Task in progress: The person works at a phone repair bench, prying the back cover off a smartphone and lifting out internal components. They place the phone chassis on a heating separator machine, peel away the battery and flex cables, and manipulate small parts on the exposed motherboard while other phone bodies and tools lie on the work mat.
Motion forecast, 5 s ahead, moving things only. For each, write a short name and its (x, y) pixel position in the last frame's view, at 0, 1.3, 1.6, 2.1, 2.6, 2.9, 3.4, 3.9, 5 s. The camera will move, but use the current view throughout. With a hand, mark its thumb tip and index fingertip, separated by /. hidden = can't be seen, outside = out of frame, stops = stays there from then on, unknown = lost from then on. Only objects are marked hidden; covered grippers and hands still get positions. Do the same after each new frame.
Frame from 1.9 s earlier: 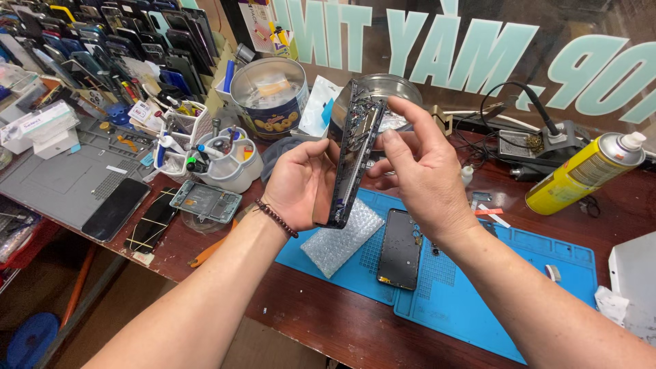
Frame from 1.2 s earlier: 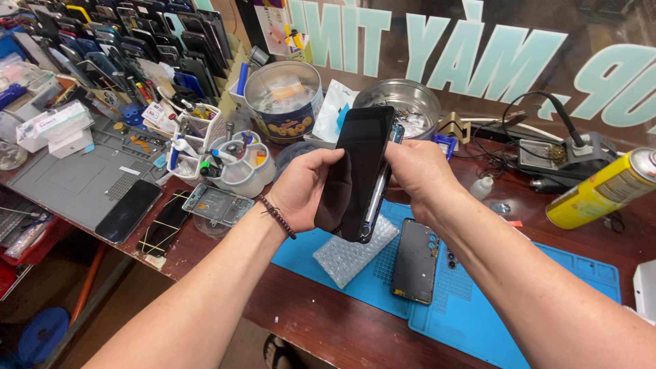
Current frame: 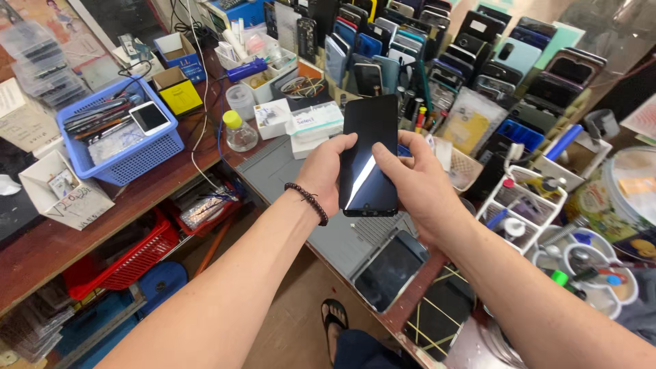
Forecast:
opened smartphone with loose black screen: (370, 156) (281, 31) (287, 28) (286, 13) (285, 6) (289, 7) (331, 80) (336, 103) (317, 80)
black charging cable: hidden (200, 108) (200, 108) (206, 92) (183, 42) (189, 28) (219, 92) (228, 125) (234, 84)
left hand: (352, 135)/(366, 142) (258, 19)/(270, 40) (242, 87)/(238, 83) (236, 82)/(239, 81) (226, 32)/(235, 37) (241, 12)/(251, 21) (296, 65)/(304, 72) (302, 121)/(322, 106) (301, 60)/(305, 71)
right hand: (380, 150)/(384, 140) (279, 25)/(277, 33) (287, 18)/(288, 24) (285, 0)/(288, 8) outside outside/(289, 6) (330, 74)/(329, 84) (334, 108)/(329, 117) (339, 66)/(323, 95)

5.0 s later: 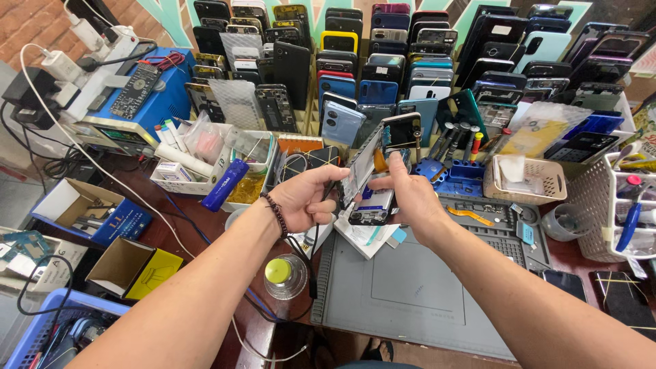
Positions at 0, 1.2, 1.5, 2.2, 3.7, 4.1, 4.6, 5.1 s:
opened smartphone with loose black screen: (371, 179) (374, 168) (374, 166) (347, 144) (608, 206) outside outside outside
black charging cable: (304, 261) (310, 283) (308, 262) (301, 262) hidden hidden hidden hidden
left hand: (345, 169)/(352, 177) (379, 212)/(344, 170) (285, 167)/(299, 175) (321, 128)/(343, 131) (557, 162)/(575, 166) outside outside outside
right hand: (396, 154)/(369, 187) (370, 174)/(366, 191) (375, 164)/(370, 179) (352, 136)/(340, 152) (653, 208)/(592, 199) outside outside outside

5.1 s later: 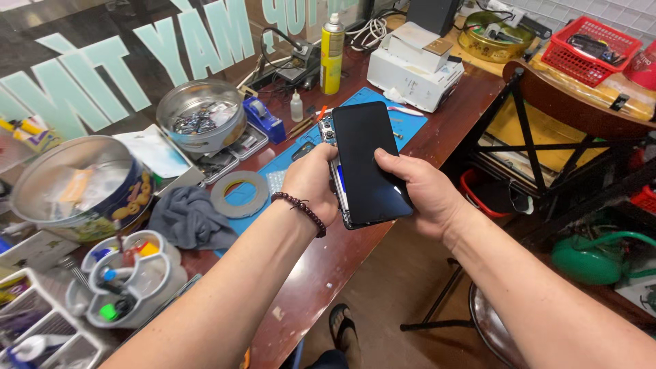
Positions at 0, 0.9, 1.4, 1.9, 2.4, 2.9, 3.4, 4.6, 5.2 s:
opened smartphone with loose black screen: (368, 164) (389, 39) outside (432, 13) (424, 12) (427, 10) (430, 8) (411, 27) (407, 30)
translucent silicone pad: (415, 43) (415, 43) (400, 47) (402, 48) (403, 53) (409, 52) (405, 55) (420, 53) (420, 53)
left hand: (334, 147)/(345, 147) (367, 41)/(370, 38) (429, 48)/(406, 41) (399, 38)/(377, 39) (411, 64)/(385, 67) (409, 51)/(402, 48) (407, 59)/(396, 58) (387, 45)/(384, 51) (404, 37)/(403, 41)
right hand: (380, 151)/(358, 162) (398, 25)/(383, 35) outside (437, 4)/(427, 11) (427, 2)/(419, 8) (431, 1)/(422, 8) outside/(425, 6) (411, 16)/(406, 30) (408, 17)/(404, 34)

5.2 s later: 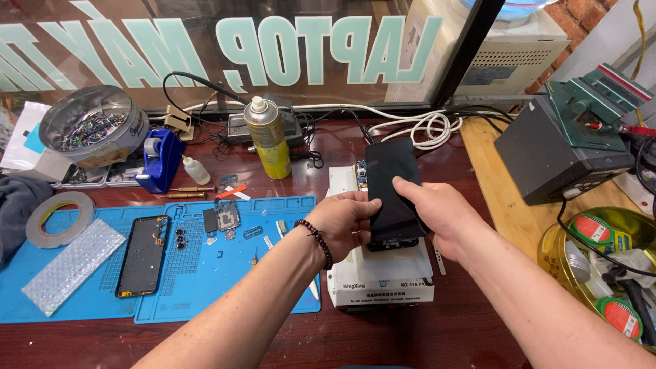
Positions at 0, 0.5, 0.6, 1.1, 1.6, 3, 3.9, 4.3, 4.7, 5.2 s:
left hand: (379, 201)/(375, 204) (364, 202)/(370, 204) (361, 204)/(366, 205) (393, 207)/(387, 207) (400, 203)/(395, 197) (362, 191)/(355, 186) stops
right hand: (399, 179)/(388, 194) (429, 159)/(407, 199) (434, 162)/(416, 195) (374, 190)/(408, 136) (381, 176)/(415, 130) (374, 180)/(398, 156) (374, 181)/(401, 153) (374, 181)/(405, 151) stops

